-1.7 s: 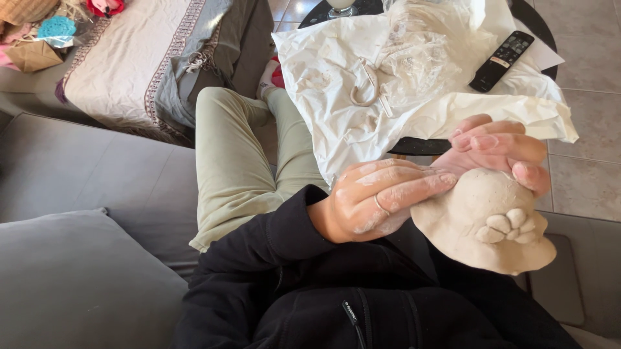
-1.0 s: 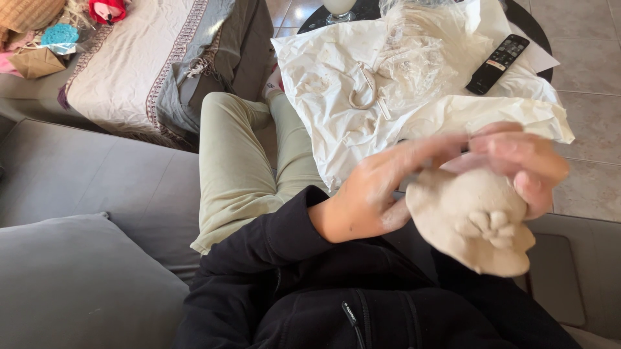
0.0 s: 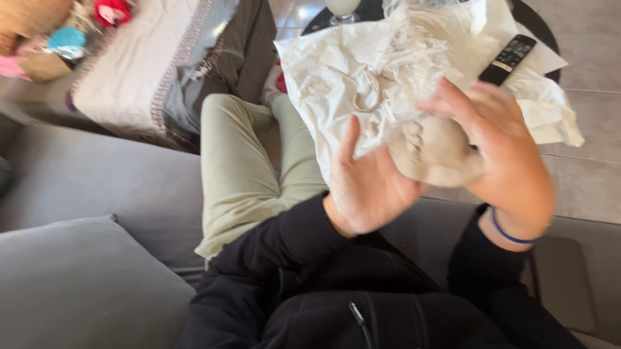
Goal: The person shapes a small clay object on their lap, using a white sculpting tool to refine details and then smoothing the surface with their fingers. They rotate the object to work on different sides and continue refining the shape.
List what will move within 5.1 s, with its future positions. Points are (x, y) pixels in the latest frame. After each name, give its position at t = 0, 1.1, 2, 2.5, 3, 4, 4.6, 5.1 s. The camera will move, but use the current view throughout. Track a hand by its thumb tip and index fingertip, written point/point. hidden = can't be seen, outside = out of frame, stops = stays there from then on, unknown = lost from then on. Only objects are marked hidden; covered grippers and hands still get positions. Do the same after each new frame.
clay hat with flower: (436, 150) (393, 164) (399, 170) (408, 183) (410, 186) (370, 158) (383, 147) (360, 126)
left hand: (348, 114)/(432, 114) (337, 150)/(379, 134) (354, 154)/(383, 147) (364, 161)/(393, 156) (366, 163)/(399, 165) (325, 149)/(362, 135) (330, 141)/(371, 133) (310, 148)/(351, 120)
right hand: (413, 171)/(434, 80) (454, 132)/(436, 103) (429, 135)/(414, 130) (435, 168)/(418, 156) (436, 165)/(423, 160) (399, 154)/(390, 138) (411, 137)/(409, 129) (410, 150)/(412, 102)

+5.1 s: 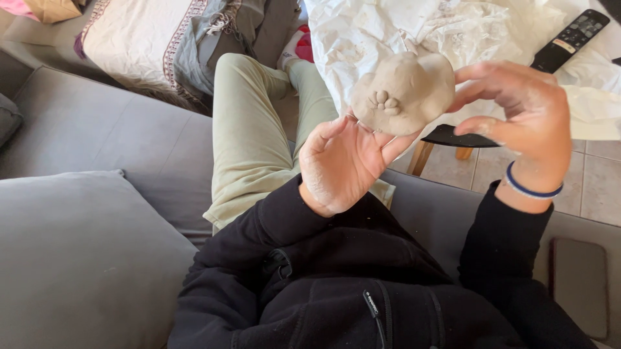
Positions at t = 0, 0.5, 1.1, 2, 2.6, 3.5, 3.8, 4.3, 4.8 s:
clay hat with flower: (403, 93) (413, 97) (422, 97) (448, 121) (491, 171) (454, 179) (454, 177) (478, 168) (463, 190)
left hand: (343, 114)/(390, 86) (336, 130)/(382, 87) (340, 132)/(390, 92) (386, 167)/(412, 108) (399, 174)/(404, 151) (402, 197)/(433, 213) (403, 197)/(429, 210) (404, 172)/(416, 168) (397, 188)/(413, 191)
right hand: (455, 127)/(470, 69) (456, 108)/(464, 93) (447, 107)/(468, 94) (437, 123)/(499, 73) (476, 175)/(521, 128) (447, 184)/(494, 152) (461, 205)/(496, 148) (490, 183)/(512, 113) (467, 216)/(504, 141)

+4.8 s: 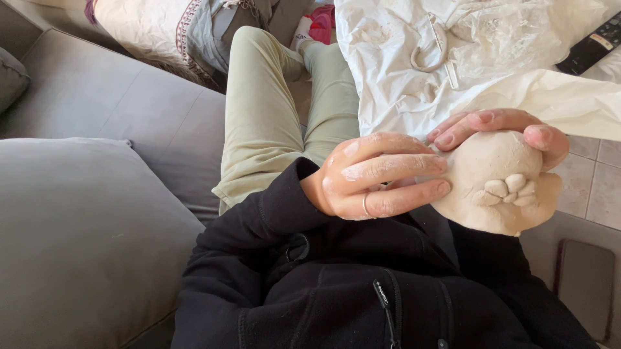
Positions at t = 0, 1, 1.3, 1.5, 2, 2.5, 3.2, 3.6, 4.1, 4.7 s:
clay hat with flower: (495, 181) (480, 97) (427, 88) (418, 84) (449, 93) (471, 109) (495, 132) (493, 132) (493, 161) (480, 178)
left hand: (424, 176)/(444, 179) (411, 106)/(444, 102) (348, 62)/(418, 67) (341, 64)/(399, 60) (339, 85)/(423, 52) (356, 102)/(440, 71) (370, 116)/(458, 84) (373, 112)/(447, 80) (354, 89)/(447, 77) (375, 85)/(448, 90)
right hand: (493, 209)/(541, 133) (465, 87)/(525, 71) (430, 76)/(461, 46) (447, 89)/outside (469, 113)/(474, 48) (515, 130)/(501, 63) (592, 196)/(484, 121) (589, 190)/(510, 120) (571, 225)/(507, 134) (502, 218)/(486, 162)

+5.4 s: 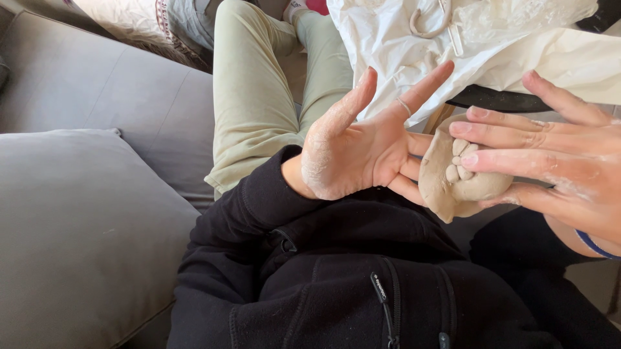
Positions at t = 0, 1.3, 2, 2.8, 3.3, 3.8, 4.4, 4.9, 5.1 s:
clay hat with flower: (466, 170) (450, 171) (452, 147) (444, 157) (446, 151) (422, 130) (415, 119) (402, 88) (404, 77)
left hand: (363, 66)/(446, 71) (361, 88)/(429, 62) (345, 78)/(414, 44) (331, 89)/(403, 48) (328, 94)/(401, 45) (402, 141)/(403, 59) (398, 122)/(405, 57) (323, 91)/(367, 41) (310, 90)/(362, 30)
right hand: (492, 208)/(467, 161) (469, 200)/(443, 157) (470, 187)/(449, 156) (452, 185)/(429, 172) (449, 182)/(431, 170) (436, 174)/(432, 118) (424, 161)/(448, 60) (449, 78)/(441, 3) (465, 50)/(416, 14)

